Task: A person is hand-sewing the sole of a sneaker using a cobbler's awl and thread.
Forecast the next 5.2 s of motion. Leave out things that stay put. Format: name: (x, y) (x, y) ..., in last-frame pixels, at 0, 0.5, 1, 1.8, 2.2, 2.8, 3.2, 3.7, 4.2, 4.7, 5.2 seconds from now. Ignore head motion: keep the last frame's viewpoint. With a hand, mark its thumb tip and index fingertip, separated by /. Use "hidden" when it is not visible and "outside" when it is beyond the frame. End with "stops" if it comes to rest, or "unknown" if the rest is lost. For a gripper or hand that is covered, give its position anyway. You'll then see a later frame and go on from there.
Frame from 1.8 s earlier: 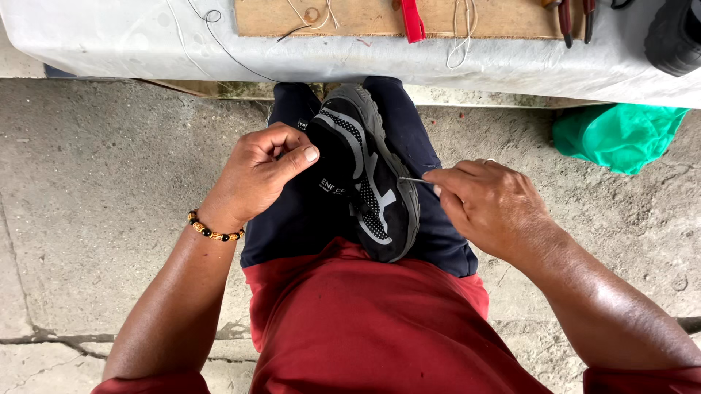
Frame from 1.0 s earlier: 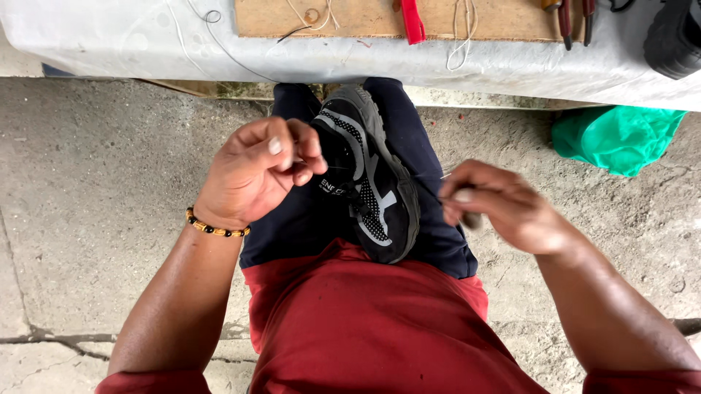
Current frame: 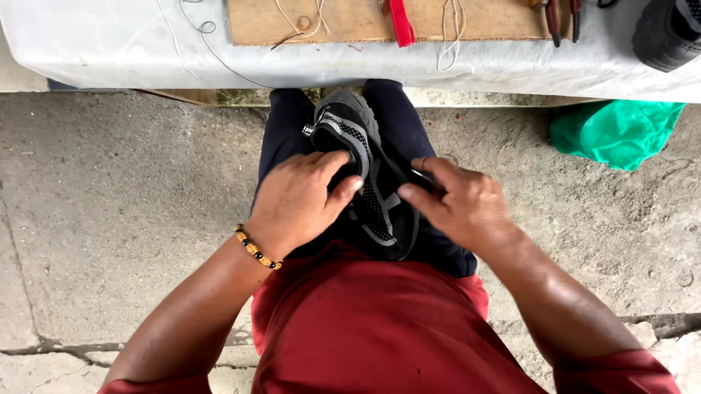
cobbler's awl: (436, 185) (418, 183) (474, 178) (438, 204) (432, 202) (437, 184) (433, 194) stops
black sewing thread: (407, 160) (437, 155) (445, 173) hidden hidden hidden hidden hidden hidden hidden hidden
left hand: (358, 181)/(348, 159) (300, 164)/(274, 179) (394, 168)/(365, 189) (397, 185)/(379, 202) (384, 189)/(387, 205) (401, 180)/(400, 198) (266, 143)/(247, 151) (311, 198)/(311, 189) (298, 181)/(302, 175) (330, 195)/(328, 197) (348, 173)/(353, 169)
right hand: (406, 190)/(415, 163) (391, 188)/(423, 193) (472, 177)/(448, 166) (455, 215)/(435, 195) (451, 215)/(425, 197) (455, 190)/(429, 182) (431, 190)/(416, 184) (428, 192)/(427, 186) stops

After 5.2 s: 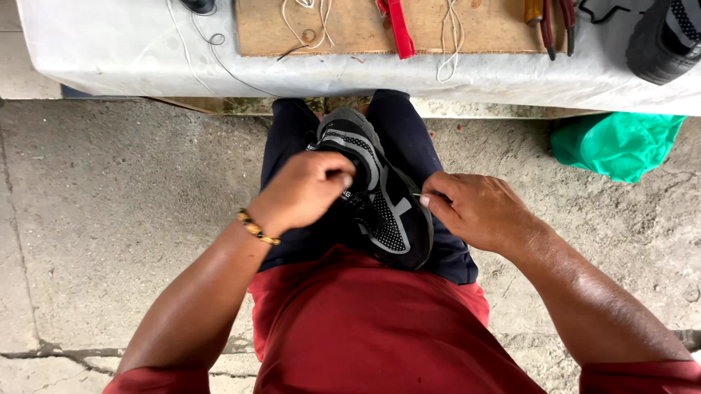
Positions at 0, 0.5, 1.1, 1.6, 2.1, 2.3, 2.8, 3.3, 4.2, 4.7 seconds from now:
cobbler's awl: (436, 198) (425, 199) (427, 200) (459, 207) (436, 199) (447, 192) (444, 197) (451, 200) (441, 197) (463, 206)
left hand: (350, 179)/(356, 176) (370, 199)/(391, 192) (371, 201)/(385, 201) (377, 194)/(377, 191) (285, 164)/(285, 154) (305, 173)/(301, 155) (327, 185)/(325, 180) (326, 208)/(322, 206) (345, 190)/(337, 180) (352, 165)/(346, 172)
right hand: (427, 199)/(430, 194) (422, 197)/(430, 200) (423, 200)/(434, 201) (455, 206)/(451, 216) (416, 211)/(431, 204) (446, 192)/(438, 185) (446, 193)/(430, 191) (450, 199)/(439, 196) (406, 211)/(435, 207) (460, 182)/(455, 172)

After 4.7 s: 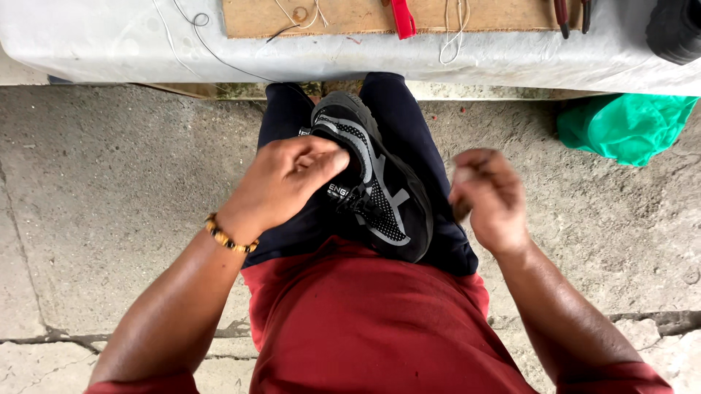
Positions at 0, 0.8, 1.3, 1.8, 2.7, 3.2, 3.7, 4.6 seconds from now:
cobbler's awl: (464, 197) (455, 206) (443, 201) (436, 199) (449, 191) (438, 195) (433, 197) (432, 200)
left hand: (347, 158)/(342, 164) (390, 170)/(403, 184) (391, 180)/(409, 194) (394, 187)/(380, 192) (288, 152)/(295, 165) (377, 184)/(391, 188) (371, 198)/(385, 194) (356, 201)/(359, 202)
right hand: (462, 172)/(457, 161) (473, 222)/(445, 195) (468, 210)/(439, 197) (451, 197)/(426, 190) (458, 198)/(438, 186) (442, 204)/(440, 198) (433, 198)/(443, 202) (430, 200)/(428, 196)

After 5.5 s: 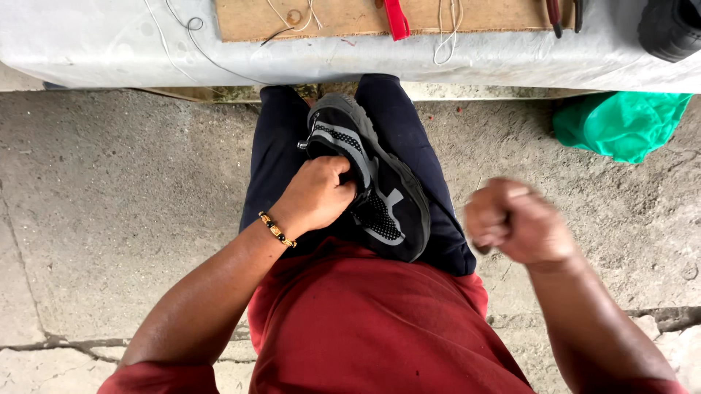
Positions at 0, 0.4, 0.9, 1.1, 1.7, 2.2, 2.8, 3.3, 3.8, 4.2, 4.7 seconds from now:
cobbler's awl: (482, 230) (453, 204) (454, 196) (454, 201) (436, 196) (446, 182) (450, 191) (497, 189) (508, 197) (436, 187) (464, 183)
left hand: (355, 177)/(349, 185) (360, 182)/(350, 189) (361, 184)/(349, 193) (363, 184)/(349, 194) (258, 147)/(248, 153) (296, 156)/(290, 137) (346, 173)/(347, 169) (373, 182)/(342, 189) (339, 178)/(346, 169) (337, 178)/(317, 171) (344, 166)/(337, 169)
right hand: (496, 189)/(488, 221) (452, 208)/(443, 197) (452, 197)/(443, 190) (450, 198)/(437, 205) (418, 205)/(429, 201) (449, 184)/(442, 181) (449, 192)/(438, 187) (473, 191)/(473, 186) (502, 196)/(482, 218) (407, 195)/(435, 197) (445, 183)/(446, 177)

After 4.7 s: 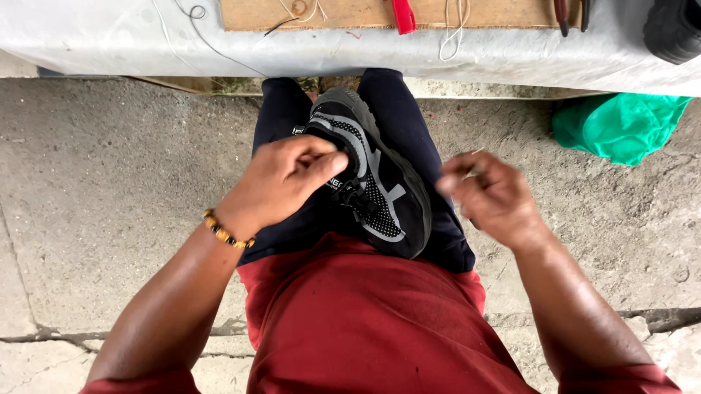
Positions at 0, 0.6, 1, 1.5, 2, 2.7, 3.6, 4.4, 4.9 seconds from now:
cobbler's awl: (464, 181) (459, 213) (454, 208) (448, 199) (430, 202) (454, 190) (445, 196) (441, 192) (447, 204)
black sewing thread: hidden (464, 179) (462, 182) (458, 180) (428, 193) (441, 164) hidden hidden hidden
left hand: (345, 161)/(338, 164) (388, 170)/(396, 186) (381, 167)/(395, 181) (385, 174)/(396, 196) (384, 184)/(384, 216) (321, 194)/(305, 168) (354, 178)/(356, 188) (365, 196)/(378, 192) (382, 183)/(389, 165)
right hand: (445, 180)/(447, 175) (464, 223)/(446, 191) (468, 220)/(445, 195) (474, 216)/(445, 194) (445, 216)/(418, 197) (452, 195)/(443, 165) (447, 201)/(438, 186) (424, 194)/(449, 194) (435, 191)/(438, 213)

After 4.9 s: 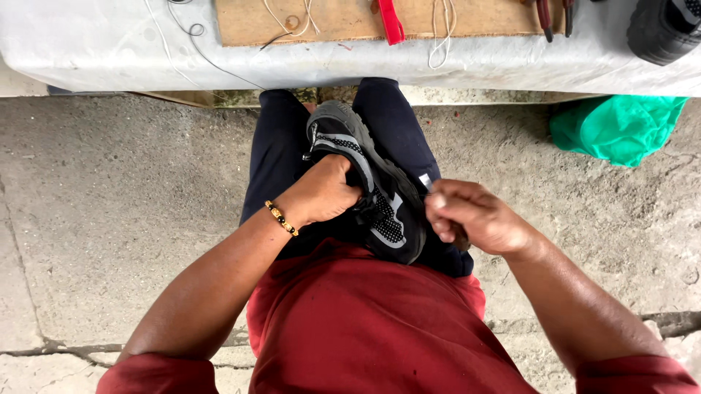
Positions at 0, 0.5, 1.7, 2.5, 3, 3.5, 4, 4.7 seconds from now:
cobbler's awl: (442, 208) (438, 196) (557, 188) (452, 193) (426, 192) (483, 181) (456, 213) (442, 213)
left hand: (379, 188)/(385, 171) (295, 162)/(298, 152) (332, 192)/(336, 189) (342, 185)/(346, 181) (332, 181)/(306, 188) (354, 159)/(355, 183) (378, 199)/(389, 180) (371, 182)/(382, 176)
right hand: (431, 195)/(434, 217) (412, 214)/(428, 206) (582, 168)/(549, 136) (429, 204)/(431, 180) (401, 200)/(428, 202) (477, 163)/(471, 158) (454, 223)/(442, 191) (458, 221)/(432, 201)

